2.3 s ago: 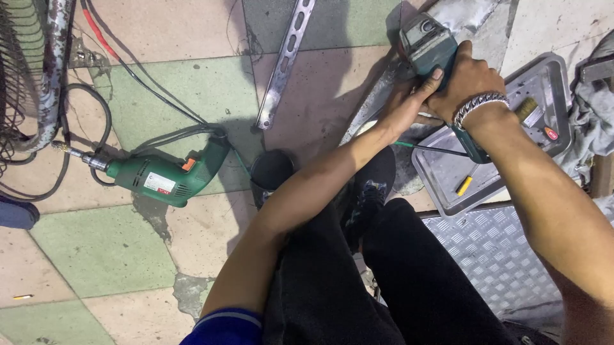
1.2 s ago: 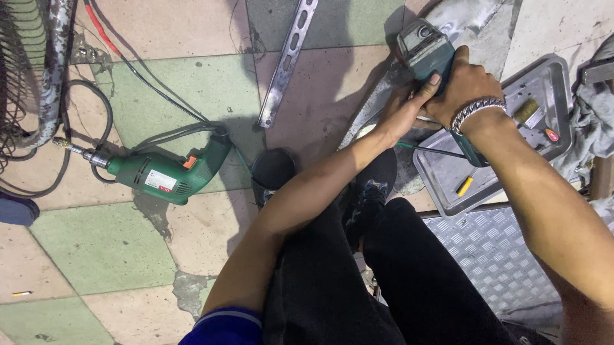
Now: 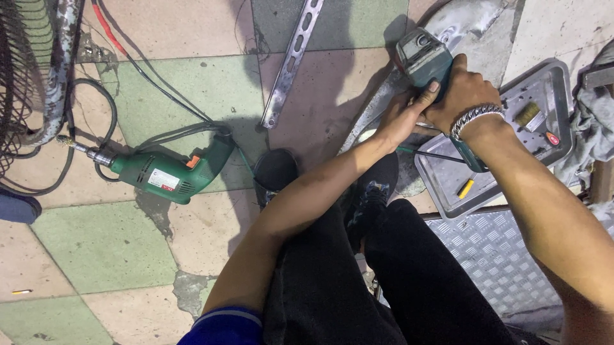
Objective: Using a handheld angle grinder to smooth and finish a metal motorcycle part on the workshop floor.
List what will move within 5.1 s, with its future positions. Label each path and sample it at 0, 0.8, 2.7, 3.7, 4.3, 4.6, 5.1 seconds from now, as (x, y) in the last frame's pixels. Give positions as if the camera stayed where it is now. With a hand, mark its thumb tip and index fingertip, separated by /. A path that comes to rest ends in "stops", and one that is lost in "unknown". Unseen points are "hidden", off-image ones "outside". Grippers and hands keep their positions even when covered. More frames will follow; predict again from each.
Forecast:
right hand: (439, 107)/(463, 70) (438, 111)/(460, 74) (445, 107)/(465, 90) stops

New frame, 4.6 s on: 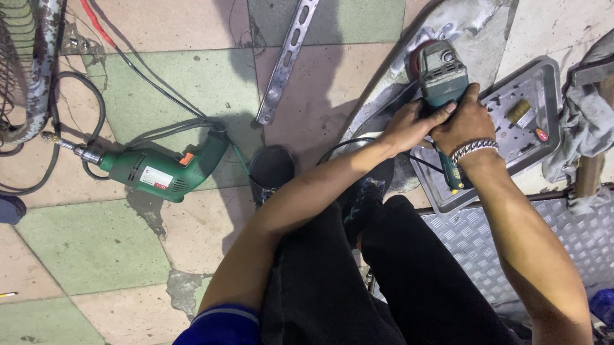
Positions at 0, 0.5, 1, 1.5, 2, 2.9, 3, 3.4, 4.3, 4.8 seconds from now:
left hand: (453, 102)/(438, 112) (455, 104)/(438, 113) (452, 107)/(437, 116) (450, 108)/(437, 118) (452, 109)/(438, 120) (450, 108)/(437, 120) (447, 110)/(435, 121) stops
right hand: (448, 116)/(470, 95) (449, 118)/(471, 95) (448, 118)/(467, 99) (445, 123)/(468, 98) (445, 125)/(468, 99) (443, 127)/(466, 100) stops

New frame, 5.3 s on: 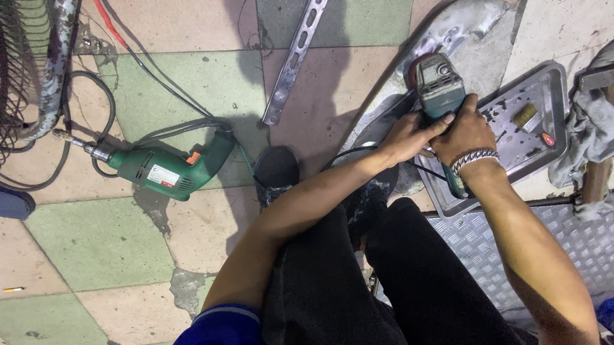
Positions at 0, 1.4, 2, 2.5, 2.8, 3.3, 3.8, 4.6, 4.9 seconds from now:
teal angle grinder: (445, 111) (448, 106) (445, 105) (442, 106) (440, 105) (440, 106) (439, 106) (435, 107) (433, 107)
left hand: (452, 113)/(439, 122) (454, 105)/(442, 115) (454, 106)/(441, 117) (451, 105)/(438, 117) (448, 107)/(436, 117) (443, 106)/(433, 114) (444, 106)/(433, 116) (438, 108)/(429, 116) (436, 107)/(428, 115)
right hand: (445, 132)/(472, 103) (450, 122)/(472, 101) (445, 125)/(470, 98) (443, 123)/(465, 100) (442, 123)/(463, 99) (439, 123)/(460, 101) (439, 125)/(462, 99) (436, 127)/(457, 101) (434, 128)/(456, 98)

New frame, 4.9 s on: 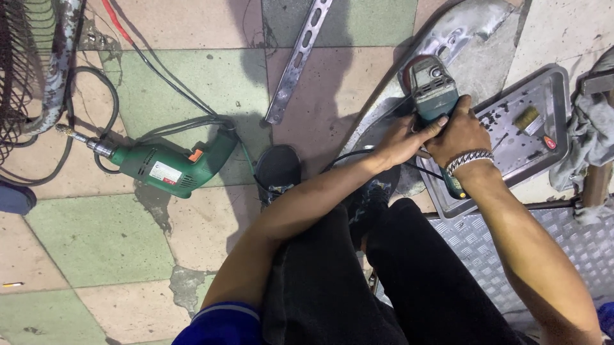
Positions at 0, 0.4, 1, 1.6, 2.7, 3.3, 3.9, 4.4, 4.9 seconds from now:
right hand: (439, 135)/(464, 105) (438, 136)/(463, 106) (440, 131)/(462, 108) (440, 133)/(462, 108) (438, 133)/(459, 110) (437, 134)/(461, 109) (439, 120)/(463, 97) stops

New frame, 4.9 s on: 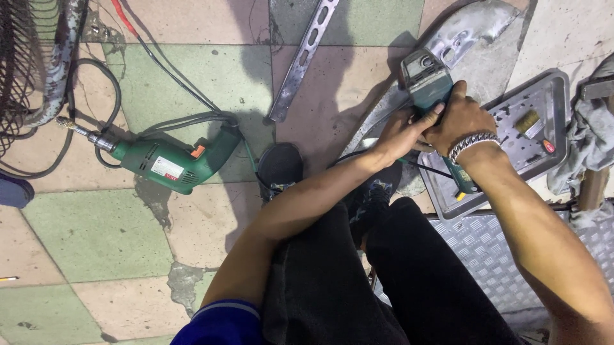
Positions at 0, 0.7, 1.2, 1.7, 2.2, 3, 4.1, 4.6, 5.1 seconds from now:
teal angle grinder: (436, 104) (434, 104) (432, 103) (430, 105) (429, 106) (426, 110) (398, 155) (389, 141) (376, 132)
left hand: (445, 99)/(435, 114) (442, 100)/(432, 115) (441, 99)/(431, 115) (437, 100)/(428, 114) (435, 103)/(426, 116) (441, 110)/(424, 124) (406, 160)/(399, 144) (402, 145)/(384, 126) (389, 138)/(377, 126)
right hand: (435, 117)/(459, 97) (431, 120)/(455, 96) (430, 120)/(452, 98) (428, 119)/(449, 98) (426, 121)/(447, 101) (428, 126)/(447, 103) (385, 158)/(396, 155) (377, 143)/(382, 141) (362, 136)/(365, 133)

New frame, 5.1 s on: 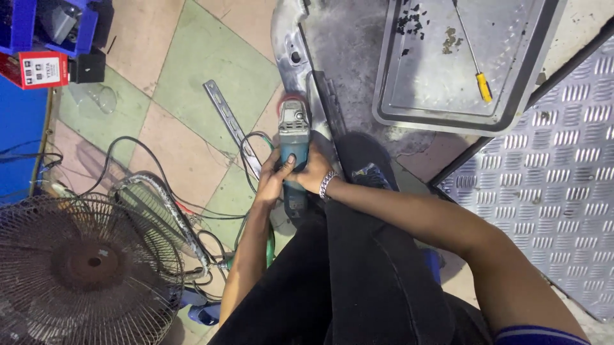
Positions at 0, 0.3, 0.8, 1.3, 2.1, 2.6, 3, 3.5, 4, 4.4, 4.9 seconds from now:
teal angle grinder: (295, 151) (283, 148) (271, 141) (269, 139) (267, 133) (267, 129) (267, 128) (267, 125) (267, 123) stops
left hand: (293, 154)/(291, 147) (282, 150)/(280, 143) (270, 143)/(267, 132) (267, 140)/(266, 132) (269, 135)/(266, 130) (274, 129)/(268, 133) (271, 128)/(266, 130) (268, 126)/(266, 122) (270, 124)/(267, 120) (269, 123)/(264, 114) (266, 123)/(264, 114)
right hand: (282, 168)/(300, 153) (270, 166)/(289, 148) (258, 156)/(277, 145) (253, 155)/(273, 143) (249, 152)/(271, 139) (249, 148)/(270, 135) (250, 144)/(271, 131) (250, 141)/(271, 128) (253, 136)/(271, 128) stops

